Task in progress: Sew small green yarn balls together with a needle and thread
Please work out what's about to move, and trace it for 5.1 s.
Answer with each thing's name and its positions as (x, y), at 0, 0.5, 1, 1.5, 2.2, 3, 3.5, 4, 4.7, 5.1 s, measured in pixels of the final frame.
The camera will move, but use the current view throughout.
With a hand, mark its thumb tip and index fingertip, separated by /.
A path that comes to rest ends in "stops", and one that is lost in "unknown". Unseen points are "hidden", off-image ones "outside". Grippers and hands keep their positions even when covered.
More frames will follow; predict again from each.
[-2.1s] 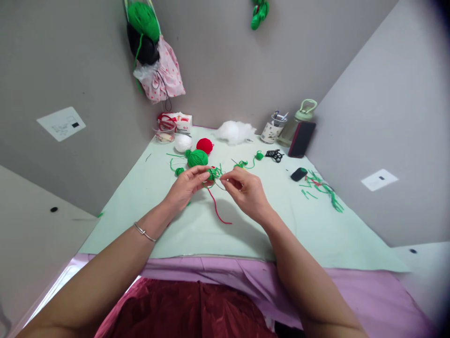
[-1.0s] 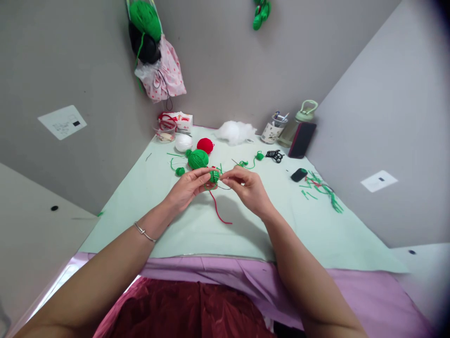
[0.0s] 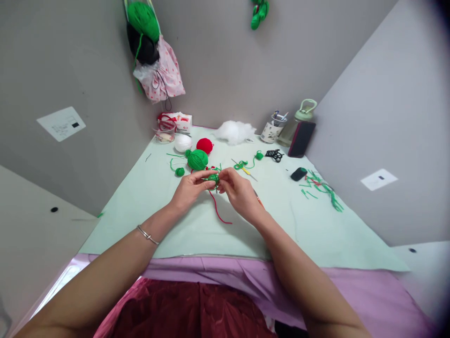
small green yarn ball: (213, 178) (215, 180) (221, 188) (214, 178) (213, 178) (212, 176) (212, 177) (212, 181) (210, 180) (213, 182)
left hand: (217, 182)/(217, 172) (219, 185)/(220, 175) (223, 193)/(223, 184) (216, 180)/(217, 173) (215, 184)/(215, 175) (216, 181)/(212, 171) (219, 182)/(214, 173) (221, 187)/(214, 177) (219, 187)/(212, 175) (221, 189)/(215, 178)
right hand: (221, 181)/(219, 181) (221, 178)/(218, 181) (236, 163)/(237, 173) (229, 174)/(224, 176) (225, 181)/(221, 186) (220, 181)/(221, 184) (216, 182)/(221, 184) (215, 187)/(220, 189) (218, 188)/(217, 187) (216, 187)/(219, 183)

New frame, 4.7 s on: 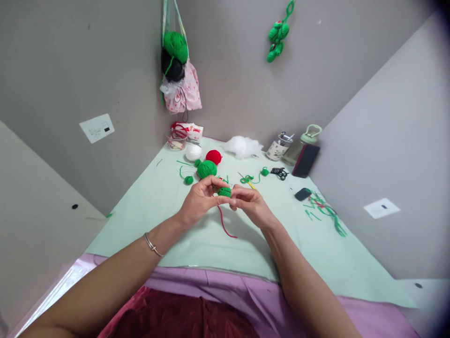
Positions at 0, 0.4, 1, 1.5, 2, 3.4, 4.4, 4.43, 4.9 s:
small green yarn ball: (225, 192) (227, 195) (226, 191) (226, 192) (224, 205) (231, 200) (233, 207) (233, 207) (229, 195)
red yarn strand: (223, 223) (224, 224) (225, 223) (224, 224) (225, 229) (220, 217) (222, 219) (222, 219) (217, 215)
left hand: (233, 200)/(226, 188) (235, 202)/(228, 191) (233, 200)/(225, 188) (233, 200)/(228, 189) (227, 212)/(228, 204) (235, 194)/(230, 194) (238, 200)/(238, 205) (238, 200)/(238, 205) (229, 193)/(231, 187)
right hand: (230, 201)/(228, 200) (228, 200)/(230, 196) (233, 200)/(231, 197) (229, 197)/(228, 189) (237, 195)/(236, 196) (238, 185)/(237, 190) (236, 185)/(237, 191) (235, 185)/(237, 192) (262, 186)/(265, 190)

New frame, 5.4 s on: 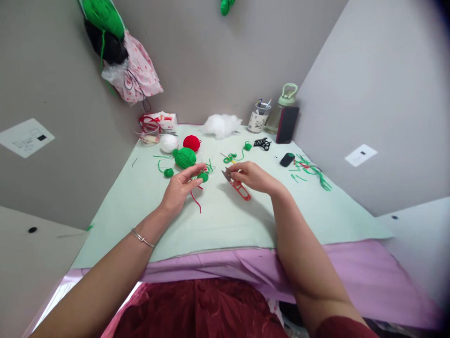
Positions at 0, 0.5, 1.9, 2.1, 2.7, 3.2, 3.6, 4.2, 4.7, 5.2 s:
small green yarn ball: (203, 177) (207, 181) (206, 180) (206, 178) (212, 175) (236, 156) (225, 163) (179, 175) stops
red yarn strand: (195, 200) (198, 204) (198, 205) (198, 205) (200, 191) (187, 172) (169, 167) (163, 159) (203, 183) (198, 194)
orange thread snips: (238, 186) (218, 178) (220, 170) (219, 169) (224, 172) (241, 166) (238, 170) (219, 174) (221, 175) (223, 175)
left hand: (206, 179)/(205, 165) (209, 185)/(211, 170) (209, 184)/(207, 167) (211, 184)/(208, 165) (204, 178)/(205, 172) (180, 165)/(181, 164) (155, 156)/(154, 154) (161, 156)/(159, 155) (203, 180)/(205, 179) (200, 175)/(201, 175)
right hand: (234, 176)/(229, 182) (217, 183)/(213, 183) (207, 182)/(212, 179) (208, 177)/(212, 178) (212, 171)/(213, 178) (240, 144)/(235, 159) (223, 163)/(227, 169) (213, 179)/(213, 176) (211, 168)/(213, 171) (212, 166)/(215, 171)

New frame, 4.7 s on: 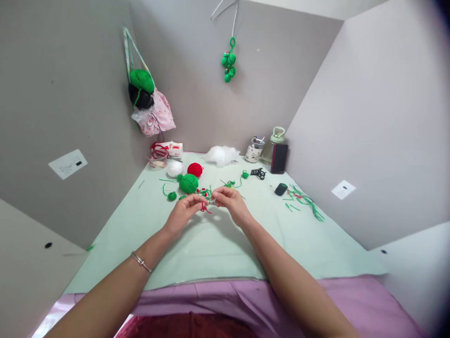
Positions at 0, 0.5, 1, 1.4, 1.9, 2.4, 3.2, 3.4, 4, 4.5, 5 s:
red yarn strand: (205, 207) (199, 218) (201, 220) (207, 217) stops
black thread spool: (281, 189) (281, 189) (281, 189) (281, 189) (281, 189) (281, 189) (281, 189) (281, 189) (268, 183) (240, 189) (231, 190)
left hand: (205, 205)/(206, 204) (202, 200)/(203, 200) (205, 207)/(207, 206) (205, 208)/(208, 207) (205, 207)/(207, 206) (207, 207)/(206, 210) (207, 208)/(206, 211) (209, 209)/(208, 213) (216, 221)/(216, 223) (221, 204)/(220, 199) (227, 189)/(226, 190)
right hand: (213, 194)/(214, 197) (213, 193)/(215, 197) (207, 209)/(207, 212) (207, 208)/(208, 213) (210, 204)/(211, 209) (214, 195)/(214, 199) (286, 181)/(285, 186) (303, 190)/(301, 192) (269, 180)/(267, 180) (243, 184)/(239, 181) (238, 183)/(233, 186)

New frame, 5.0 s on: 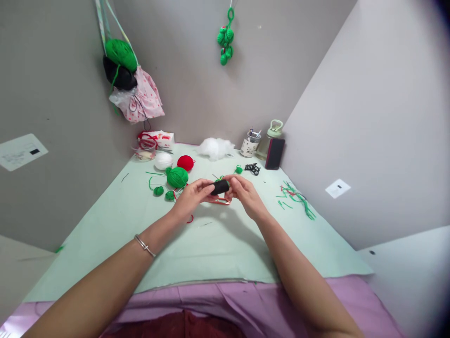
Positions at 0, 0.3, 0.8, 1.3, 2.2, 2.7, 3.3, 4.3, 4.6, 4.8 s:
black thread spool: (220, 187) (216, 189) (235, 180) (242, 174) (230, 191) (215, 190) (192, 180) (198, 188) (182, 175) (177, 172)
left hand: (217, 186)/(215, 186) (209, 184)/(209, 183) (195, 175)/(192, 180) (202, 179)/(199, 184) (210, 188)/(216, 189) unknown
right hand: (229, 180)/(223, 182) (222, 188)/(220, 185) (239, 176)/(236, 176) (245, 173)/(245, 174) (234, 186)/(224, 187) (229, 189)/(225, 202) (290, 164)/(287, 169) (230, 191)/(226, 197) (303, 167)/(301, 173) (325, 168)/(323, 174)

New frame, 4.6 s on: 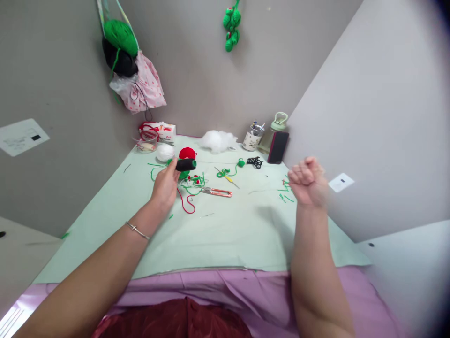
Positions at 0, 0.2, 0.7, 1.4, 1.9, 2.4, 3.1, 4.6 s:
orange thread snips: (217, 192) (217, 192) (217, 192) (217, 192) (217, 192) (211, 192) (249, 172) (234, 181)
black thread spool: (186, 164) (180, 160) (207, 175) (182, 164) (185, 163) (191, 162) (202, 171) (200, 171)
left hand: (177, 157)/(181, 161) (171, 155)/(174, 157) (200, 164)/(205, 169) (172, 153)/(180, 156) (172, 153)/(180, 158) (175, 153)/(187, 156) (192, 159)/(200, 166) (190, 167)/(193, 165)
right hand: (309, 158)/(307, 164) (331, 160)/(328, 166) (230, 185)/(224, 173) (328, 157)/(324, 163) (289, 166)/(287, 164) (219, 196)/(218, 197) (248, 176)/(248, 172) (234, 183)/(231, 182)

